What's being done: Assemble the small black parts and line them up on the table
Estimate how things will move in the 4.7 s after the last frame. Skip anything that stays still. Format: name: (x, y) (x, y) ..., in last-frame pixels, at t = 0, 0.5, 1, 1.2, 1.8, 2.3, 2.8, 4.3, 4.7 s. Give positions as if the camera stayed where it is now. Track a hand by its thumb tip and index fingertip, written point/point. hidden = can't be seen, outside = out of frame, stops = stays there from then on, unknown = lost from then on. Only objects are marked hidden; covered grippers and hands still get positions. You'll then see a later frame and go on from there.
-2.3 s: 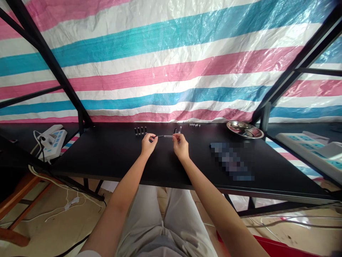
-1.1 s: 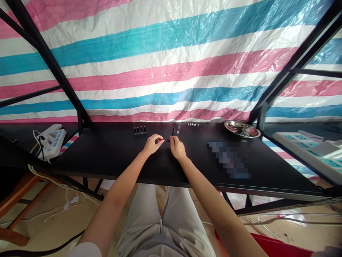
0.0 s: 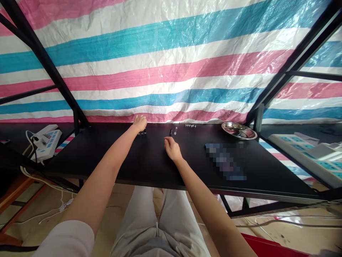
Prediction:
black cap with thin wand: (171, 131) (171, 131) (171, 131) (171, 131) (167, 135) (152, 137) (153, 142) stops
small translucent gray tube: (175, 131) (175, 131) (175, 131) (175, 131) (175, 131) (175, 131) (169, 134) (163, 137) (162, 139)
left hand: (145, 127)/(144, 128) (145, 127)/(145, 128) (152, 125)/(154, 124) (165, 133)/(171, 127) (166, 135)/(167, 134) (153, 138)/(153, 137) (155, 143)/(155, 142) stops
right hand: (166, 141)/(163, 139) (166, 141)/(164, 139) (168, 141)/(166, 139) (171, 141)/(169, 139) (172, 143)/(174, 138) (166, 137)/(172, 133) (171, 139)/(170, 137) (165, 135)/(164, 136) (165, 139)/(161, 135)

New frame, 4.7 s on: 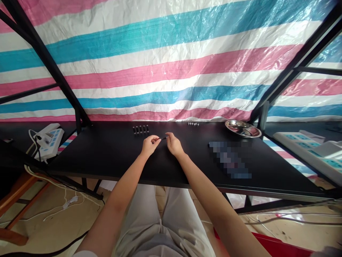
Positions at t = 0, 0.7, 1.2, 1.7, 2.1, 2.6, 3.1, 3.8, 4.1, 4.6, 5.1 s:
black cap with thin wand: (158, 139) (164, 132) hidden hidden hidden (151, 128) stops
small translucent gray tube: (166, 137) (168, 134) hidden hidden hidden (151, 130) stops
left hand: (160, 140)/(160, 139) (165, 132)/(165, 133) (152, 125)/(153, 126) (151, 125)/(153, 126) (151, 126)/(152, 125) (160, 134)/(162, 135) (157, 145)/(161, 144) (158, 147)/(161, 145) (158, 146)/(161, 145) (147, 140)/(149, 137) (144, 139)/(146, 136)
right hand: (168, 137)/(165, 134) (172, 135)/(170, 131) (172, 135)/(170, 133) (172, 134)/(170, 133) (172, 135)/(170, 133) (171, 138)/(168, 137) (168, 144)/(164, 140) (168, 144)/(164, 140) (168, 144)/(164, 140) (156, 134)/(156, 128) (150, 132)/(151, 131)

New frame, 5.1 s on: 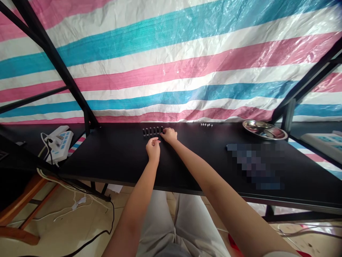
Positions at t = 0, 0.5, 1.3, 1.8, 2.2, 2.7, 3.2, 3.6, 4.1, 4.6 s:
black cap with thin wand: (161, 129) (165, 136) (170, 139) (169, 142) (171, 142) (171, 143) (171, 144) (170, 144) (166, 142) (163, 141)
small translucent gray tube: (162, 132) (169, 136) (175, 138) (178, 139) (179, 142) (179, 143) (178, 143) (178, 142) (174, 142) (172, 142)
left hand: (156, 142)/(158, 138) (168, 139)/(162, 134) (172, 143)/(171, 138) (171, 143)/(171, 141) (172, 144)/(172, 142) (173, 144)/(173, 144) (170, 142)/(173, 146) (168, 141)/(171, 145) (165, 141)/(166, 146) (162, 140)/(164, 143)
right hand: (162, 134)/(162, 133) (169, 138)/(169, 138) (177, 141)/(176, 140) (180, 139)/(178, 135) (182, 137)/(183, 147) (182, 137)/(183, 147) (181, 138)/(182, 147) (180, 138)/(181, 146) (176, 141)/(175, 143) (176, 144)/(172, 143)

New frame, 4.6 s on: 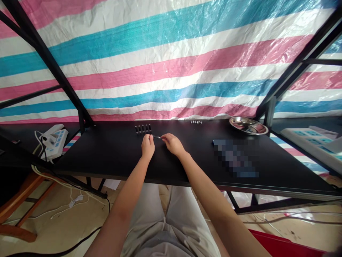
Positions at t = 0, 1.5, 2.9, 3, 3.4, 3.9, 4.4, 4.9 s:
black cap with thin wand: (152, 137) (159, 138) (174, 124) stops
small translucent gray tube: (160, 138) (163, 140) (176, 123) (176, 124) (178, 123) stops
left hand: (151, 136)/(153, 138) (157, 140)/(159, 135) (157, 141)/(159, 138) (157, 141)/(159, 138) (157, 142)/(160, 138) (157, 142)/(159, 139) (154, 135)/(151, 125) unknown
right hand: (164, 139)/(161, 139) (161, 140)/(163, 142) (175, 124)/(175, 124) (175, 124)/(175, 124) (178, 125)/(177, 125) (183, 124)/(183, 121) (177, 132)/(177, 128) (174, 134)/(172, 130)

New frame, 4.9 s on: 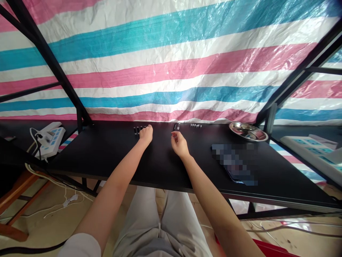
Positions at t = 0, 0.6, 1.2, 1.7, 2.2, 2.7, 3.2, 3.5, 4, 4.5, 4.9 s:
black cap with thin wand: hidden (160, 138) (159, 141) (160, 140) (156, 138) (157, 137) (161, 142) (174, 134) (175, 129) stops
small translucent gray tube: hidden (167, 138) (166, 140) (167, 140) (163, 139) (167, 136) (165, 144) (177, 134) hidden hidden hidden
right hand: (172, 138)/(171, 134) (173, 134)/(172, 144) (169, 135)/(170, 145) (169, 135)/(170, 144) (165, 140)/(164, 138) (168, 139)/(167, 138) (161, 145)/(162, 144) (172, 134)/(173, 135) (174, 129)/(175, 129) stops

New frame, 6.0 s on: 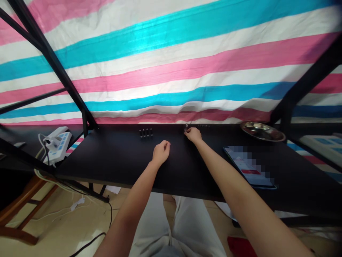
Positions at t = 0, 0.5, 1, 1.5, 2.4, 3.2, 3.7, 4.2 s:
black cap with thin wand: (151, 131) (151, 131) (154, 132) (157, 133) (164, 141) (168, 145) (175, 142) (183, 134)
small translucent gray tube: (151, 133) (151, 133) (155, 134) (158, 136) (172, 143) (172, 147) (178, 141) (186, 133)
left hand: (168, 145)/(170, 146) (165, 144)/(166, 143) (156, 138)/(150, 126) (157, 134)/(158, 132) (165, 141)/(165, 140) (167, 143)/(171, 144) (163, 142)/(167, 142) (163, 142)/(166, 142)
right hand: (185, 133)/(186, 132) (184, 136)/(183, 132) (180, 141)/(177, 138) (180, 141)/(176, 138) (173, 145)/(170, 142) (171, 149)/(169, 150) (175, 141)/(176, 143) (183, 135)/(184, 136)

